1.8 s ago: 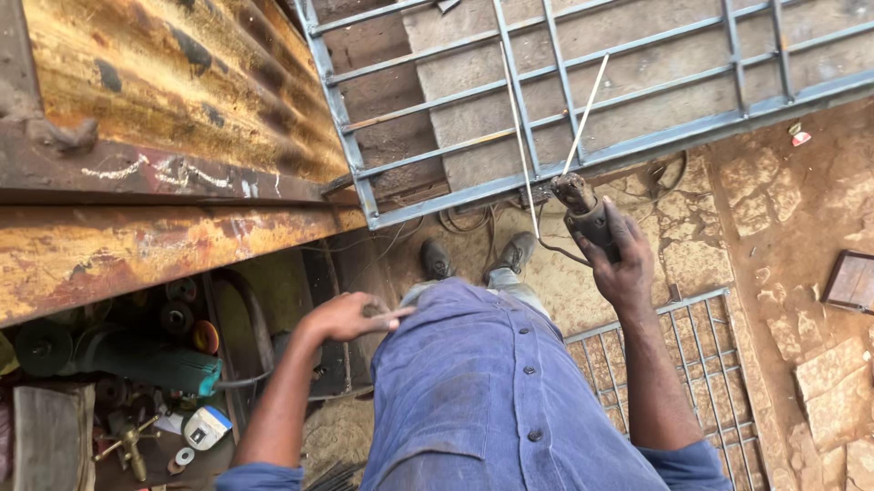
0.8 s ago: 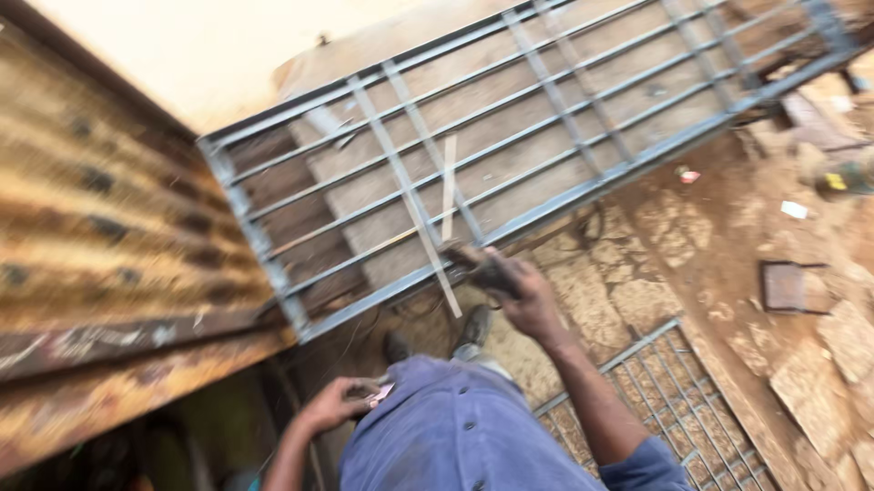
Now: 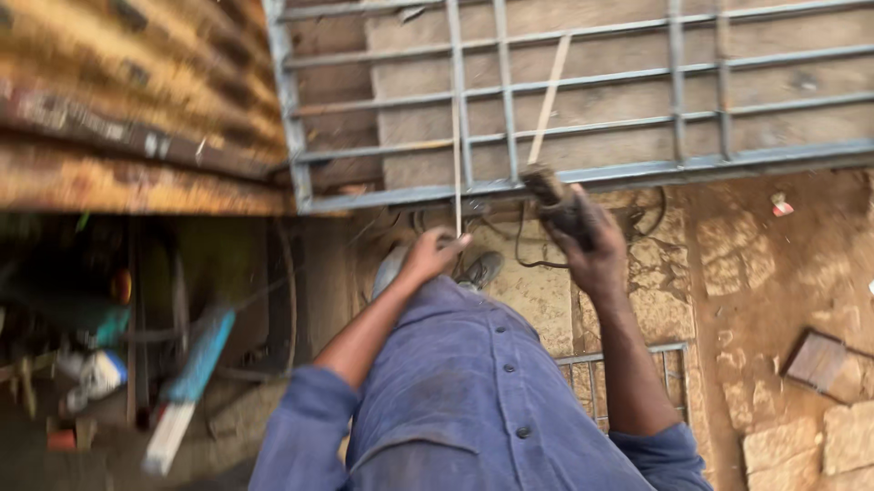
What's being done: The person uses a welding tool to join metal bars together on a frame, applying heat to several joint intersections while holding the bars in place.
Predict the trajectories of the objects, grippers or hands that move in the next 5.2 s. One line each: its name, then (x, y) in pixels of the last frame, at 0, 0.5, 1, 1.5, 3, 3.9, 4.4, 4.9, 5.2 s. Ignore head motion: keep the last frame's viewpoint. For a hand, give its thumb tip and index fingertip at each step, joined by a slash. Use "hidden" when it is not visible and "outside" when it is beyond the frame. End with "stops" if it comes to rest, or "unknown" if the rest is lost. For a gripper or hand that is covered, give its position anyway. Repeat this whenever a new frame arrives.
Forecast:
black welding electrode holder with clamped electrode: (561, 207) (559, 205) (443, 191) (408, 171) (401, 156) (404, 156) (405, 153) (428, 146) (440, 141)
thin pale welding rod: (457, 157) (416, 146) (356, 121) (369, 104) (356, 98) stops
left hand: (467, 242)/(456, 239) (424, 254)/(425, 247) (364, 111)/(360, 122) (380, 98)/(374, 111) (372, 113)/(361, 74) (374, 113)/(361, 71) (375, 112)/(364, 72) (380, 113)/(361, 65) (379, 112)/(360, 64)
right hand: (551, 232)/(576, 189) (550, 233)/(575, 191) (452, 222)/(457, 176) (416, 197)/(420, 154) (407, 186)/(412, 141) (410, 188)/(415, 142) (410, 185)/(418, 141) (435, 177)/(445, 133) (440, 172)/(455, 130)

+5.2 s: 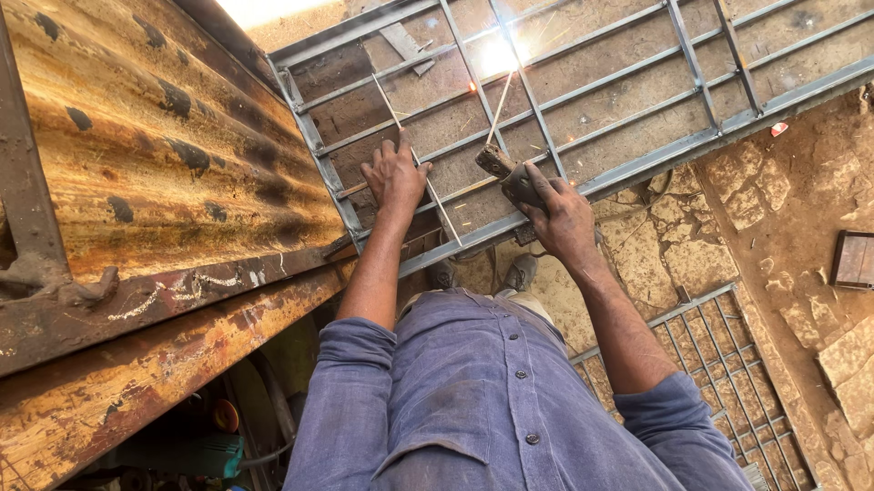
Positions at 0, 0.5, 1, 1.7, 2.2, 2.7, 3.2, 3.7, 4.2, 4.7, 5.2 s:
black welding electrode holder with clamped electrode: (515, 180) (513, 174) (526, 174) (577, 184) (767, 239) (799, 241) (800, 240) (778, 211) (793, 86) (659, 83) (645, 74)
thin pale welding rod: (417, 160) (409, 160) (414, 165) (429, 173) (440, 158) (581, 158) (749, 158) (738, 108) (512, 137) (468, 180) (470, 179)
dark welding cable: hidden hidden hidden (585, 283) (691, 246) (750, 199) (746, 213) (718, 211) (729, 193) (681, 189) (662, 177)
left hand: (431, 169)/(401, 131) (421, 167)/(392, 130) (424, 168)/(394, 132) (441, 178)/(416, 144) (461, 158)/(437, 162) unknown
right hand: (522, 208)/(529, 165) (522, 203)/(524, 159) (532, 198)/(536, 158) (575, 211)/(603, 176) (803, 245)/(754, 228) (802, 240)/(776, 241) (790, 240)/(777, 245) (762, 219)/(763, 217) (827, 101)/(772, 87) (664, 118)/(672, 61) (641, 112)/(654, 54)

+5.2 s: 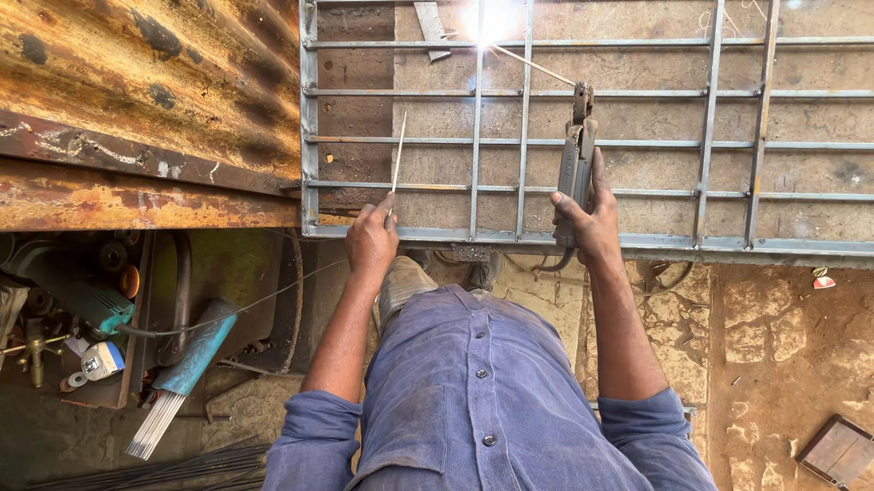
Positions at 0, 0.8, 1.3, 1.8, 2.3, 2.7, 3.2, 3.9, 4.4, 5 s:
black welding electrode holder with clamped electrode: (576, 164) (575, 159) (577, 158) (576, 154) (609, 165) (602, 166) (602, 164) (605, 165) (609, 161) (587, 247)
dark welding cable: (553, 267) (549, 266) (550, 264) (554, 263) (558, 268) (562, 268) (561, 268) (562, 269) (564, 267) (548, 318)
right hand: (552, 199)/(600, 149) (550, 199)/(599, 143) (554, 195)/(598, 146) (553, 195)/(601, 140) (583, 198)/(635, 155) (578, 198)/(627, 157) (577, 196)/(626, 156) (583, 197)/(628, 157) (589, 196)/(630, 150) (571, 282)/(617, 229)

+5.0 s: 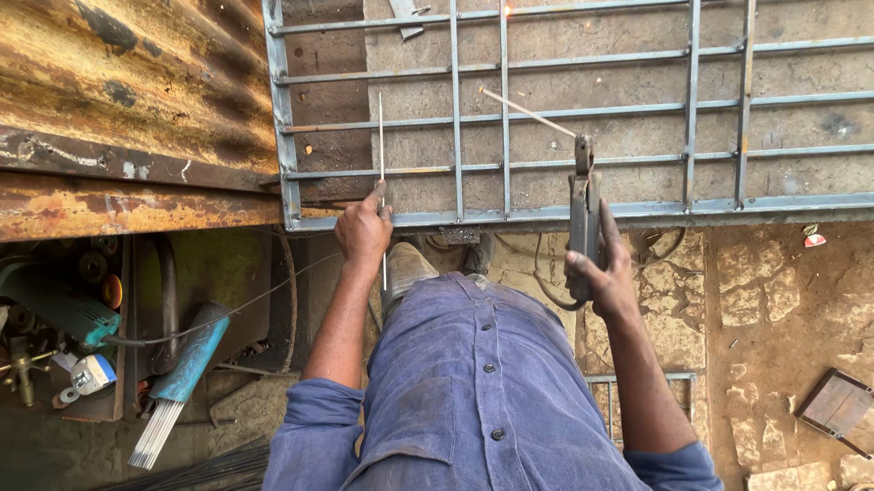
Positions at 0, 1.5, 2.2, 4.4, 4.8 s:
black welding electrode holder with clamped electrode: (583, 218) (564, 234) (602, 229) (610, 272) (672, 326)
thin pale welding rod: (382, 191) (382, 192) (380, 188) hidden (545, 166)
dark welding cable: (548, 293) (557, 301) (560, 291) (547, 352) (572, 359)
right hand: (569, 255)/(612, 198) (551, 278)/(587, 213) (585, 273)/(628, 216) (589, 297)/(620, 259) (668, 346)/(675, 310)

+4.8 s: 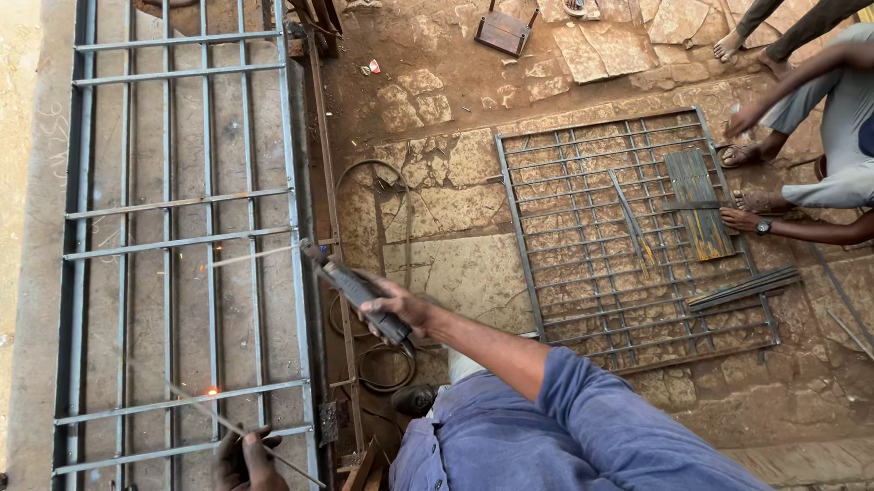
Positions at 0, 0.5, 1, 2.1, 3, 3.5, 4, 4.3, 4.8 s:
black welding electrode holder with clamped electrode: (358, 291) (383, 279) (413, 218) (282, 199) (219, 173) hidden hidden hidden outside
thin pale welding rod: (218, 416) (268, 387) (236, 383) outside hidden hidden (299, 414) outside (297, 487)
dark welding cable: (396, 382) (366, 360) (353, 317) (362, 300) (307, 265) (147, 225) (94, 364) (144, 401) (163, 460)
left hand: (251, 439)/(243, 432) (283, 414)/(278, 408) (241, 411)/(237, 410) outside (253, 372)/(269, 355) (183, 326)/(197, 303) (283, 422)/(287, 404) outside/(324, 473) (306, 482)/(309, 470)
right hand: (367, 309)/(351, 275) (401, 270)/(380, 287) (437, 218)/(403, 234) (314, 172)/(293, 207) (241, 126)/(222, 184) (55, 161)/(59, 207) outside outside outside

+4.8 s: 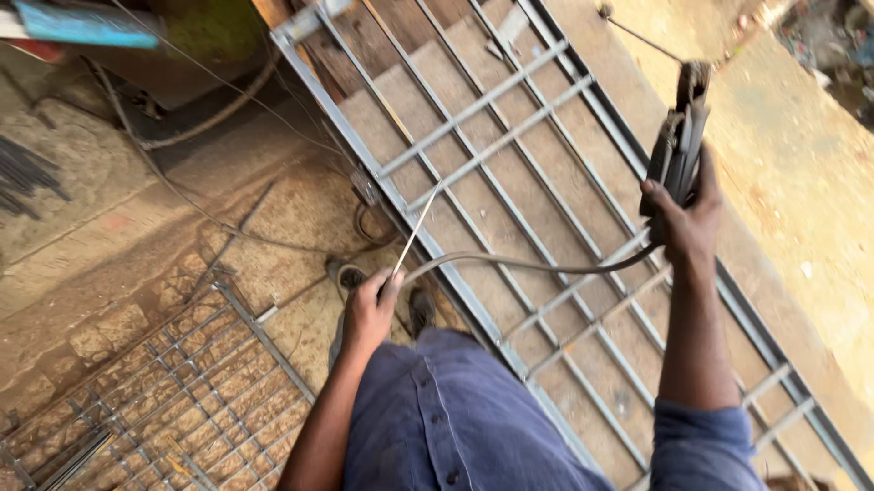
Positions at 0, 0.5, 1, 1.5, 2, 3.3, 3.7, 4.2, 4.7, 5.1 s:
black welding electrode holder with clamped electrode: (679, 150) (532, 72) (489, 42) (483, 44) (483, 41) (482, 45) (479, 48) (482, 52) (490, 43) (486, 38)
thin pale welding rod: (400, 262) (245, 304) (267, 283) (286, 237) (285, 232) (290, 230) (292, 230) (295, 229) stops
dark welding cable: (526, 265) (349, 182) (344, 186) (348, 169) (352, 165) (353, 165) (351, 166) (353, 167) (347, 122) (351, 131)
left hand: (395, 276)/(396, 275) (266, 318)/(273, 309) (283, 293)/(282, 279) (296, 243)/(285, 226) (294, 235)/(285, 214) (302, 233)/(293, 215) (302, 233)/(293, 215) (305, 232)/(296, 213) (309, 240)/(301, 222) (310, 237)/(301, 219)
right hand: (647, 188)/(698, 142) (529, 59)/(525, 69) (475, 28)/(485, 36) (471, 34)/(474, 44) (474, 30)/(479, 42) (474, 33)/(475, 47) (475, 32)/(472, 48) (486, 31)/(469, 50) (511, 18)/(484, 32) (493, 13)/(474, 33)

